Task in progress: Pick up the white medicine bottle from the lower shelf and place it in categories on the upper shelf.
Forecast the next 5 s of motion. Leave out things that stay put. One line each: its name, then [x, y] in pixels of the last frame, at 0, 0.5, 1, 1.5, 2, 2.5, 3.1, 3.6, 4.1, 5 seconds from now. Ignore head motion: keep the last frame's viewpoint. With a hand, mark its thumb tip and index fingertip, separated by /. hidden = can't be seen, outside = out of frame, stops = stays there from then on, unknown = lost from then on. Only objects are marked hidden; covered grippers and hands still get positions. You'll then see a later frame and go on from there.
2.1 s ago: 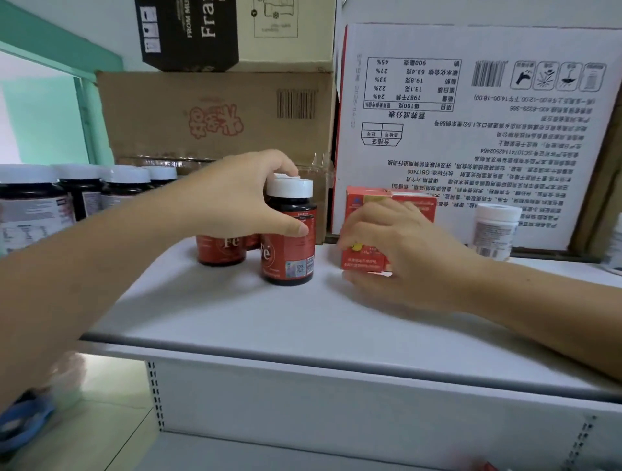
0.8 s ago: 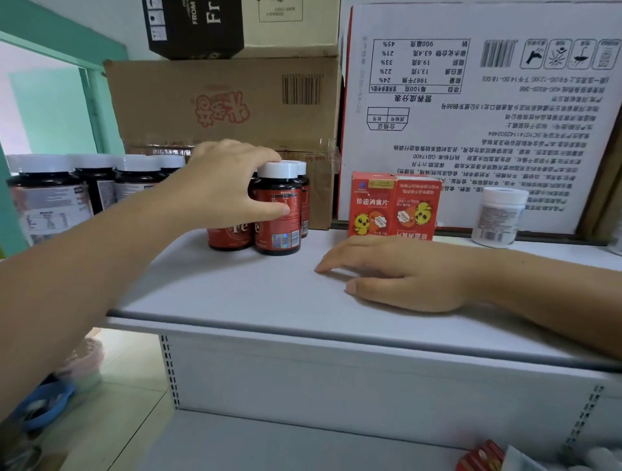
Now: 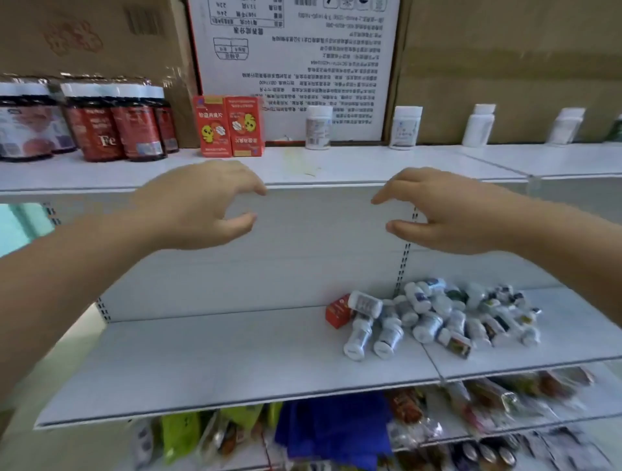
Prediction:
red medicine box: [339, 311] [339, 311] [341, 312] [337, 301] [355, 270] [314, 161] [279, 135] [244, 137] [242, 139] [225, 134]
white bottle with gold label: [365, 304] [365, 304] [366, 304] [378, 283] [435, 268] [444, 155] [334, 132] [305, 131] [306, 133] [365, 129]
left hand: [259, 214]/[265, 191] [319, 317]/[318, 303] [341, 317]/[328, 304] [349, 310]/[343, 305] [377, 258]/[375, 262] [343, 132]/[339, 127] [289, 109]/[280, 94] [254, 119]/[257, 97] [254, 127]/[253, 101] [339, 157]/[331, 155]
right hand: [384, 222]/[366, 198] [433, 333]/[421, 316] [370, 313]/[377, 292] [368, 294]/[376, 289] [435, 252]/[407, 257] [425, 149]/[419, 136] [322, 131]/[316, 116] [292, 135]/[289, 120] [300, 129]/[288, 119] [354, 127]/[353, 117]

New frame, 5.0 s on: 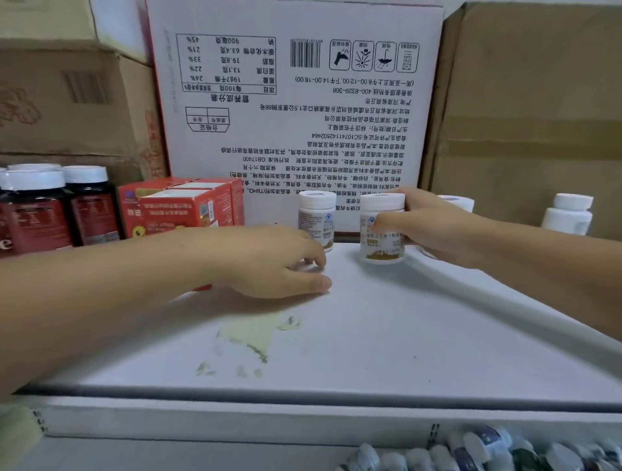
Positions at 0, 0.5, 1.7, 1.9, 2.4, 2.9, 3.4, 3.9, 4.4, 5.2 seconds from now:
white bottle with gold label: [382, 228] [359, 225] [352, 219] stops
white bottle with gold label: outside outside outside outside outside outside outside outside [549, 321] [330, 240]
white bottle with grey label: outside outside outside outside outside outside outside hidden hidden [417, 236]
left hand: [332, 282]/[326, 267] [331, 283]/[330, 269] outside/[439, 376] outside outside outside outside unknown
right hand: [362, 229]/[362, 213] [346, 232]/[354, 201] outside unknown

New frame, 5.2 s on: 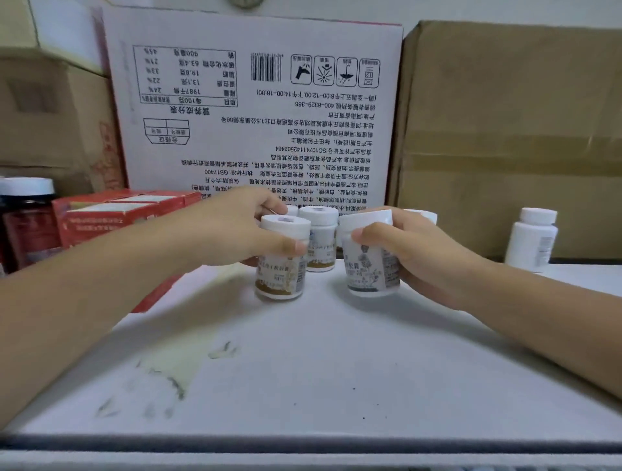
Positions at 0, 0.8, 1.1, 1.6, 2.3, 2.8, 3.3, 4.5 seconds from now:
white bottle with gold label: [282, 256] [273, 250] [272, 238] stops
white bottle with grey label: [369, 253] [382, 257] [390, 232] [503, 213] [461, 246] [456, 244] stops
left hand: [309, 253]/[294, 216] [291, 253]/[271, 219] [281, 253]/[250, 225] [409, 297]/[395, 271] [441, 313]/[404, 289] [437, 312]/[398, 286] [471, 391]/[439, 346] outside
right hand: [348, 239]/[342, 233] [369, 243]/[347, 238] [368, 218]/[357, 214] [476, 196]/[460, 187] [450, 247]/[449, 213] [483, 275]/[494, 274] [621, 375]/[573, 347] outside

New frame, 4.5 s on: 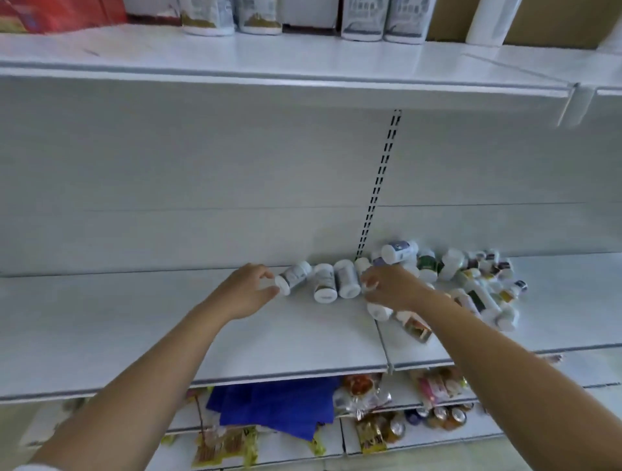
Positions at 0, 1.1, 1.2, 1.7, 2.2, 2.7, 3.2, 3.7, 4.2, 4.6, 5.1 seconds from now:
white bottle with gold label: [293, 277] [245, 274] [238, 269] outside outside outside outside outside stops
white bottle with gold label: [324, 283] [306, 269] [309, 272] outside outside outside outside stops
left hand: [278, 289]/[271, 277] [262, 290]/[255, 273] [251, 277]/[252, 271] unknown
right hand: [365, 296]/[360, 290] [278, 293]/[300, 261] [278, 297]/[287, 269] outside outside [260, 1]/outside [265, 6]/outside [369, 51]/[358, 52] [545, 297]/[517, 271] [452, 325]/[447, 312] [374, 288]/[389, 275]

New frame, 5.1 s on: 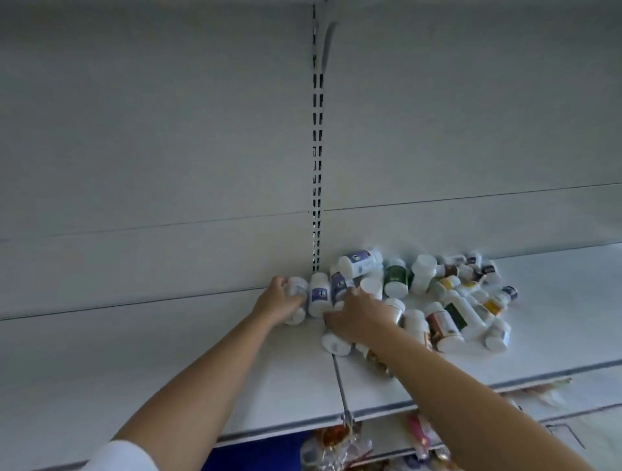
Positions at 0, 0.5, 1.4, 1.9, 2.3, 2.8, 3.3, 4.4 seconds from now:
white bottle with grey label: [294, 299] [273, 278] hidden outside outside outside outside outside
white bottle with grey label: [339, 337] [327, 278] hidden outside outside outside outside outside
left hand: [304, 295]/[285, 283] [266, 264]/[283, 259] unknown
right hand: [326, 312]/[348, 294] [331, 258]/[312, 265] unknown

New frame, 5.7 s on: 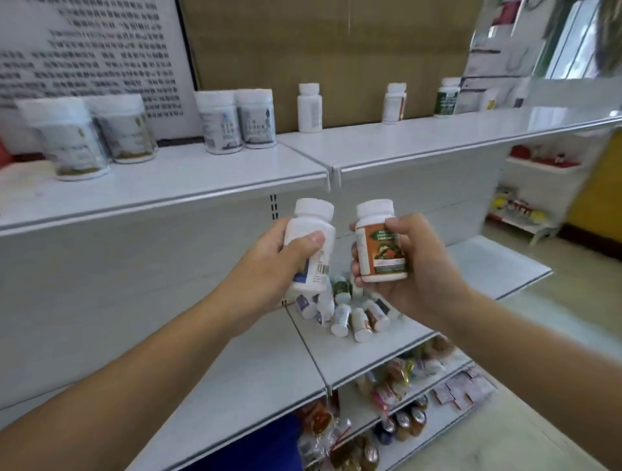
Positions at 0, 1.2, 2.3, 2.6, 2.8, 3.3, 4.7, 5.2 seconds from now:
white bottle with blue label: [309, 247] [341, 102] [335, 106] [335, 106] [341, 100] stops
white bottle with orange label: [380, 241] [370, 99] [371, 109] [370, 109] [372, 105] [404, 96] [410, 103] [450, 90]
left hand: [328, 237]/[323, 234] [361, 91]/[347, 80] [346, 102]/[329, 85] [344, 108]/[327, 83] [341, 102]/[329, 66] [386, 134]/[368, 137] [413, 128]/[394, 129] [442, 117]/[423, 114]
right hand: [380, 226]/[345, 231] [363, 93]/[357, 92] [364, 104]/[358, 99] [364, 105]/[358, 99] [365, 99]/[361, 94] [401, 93]/[392, 84] [412, 109]/[408, 94] [472, 115]/[455, 110]

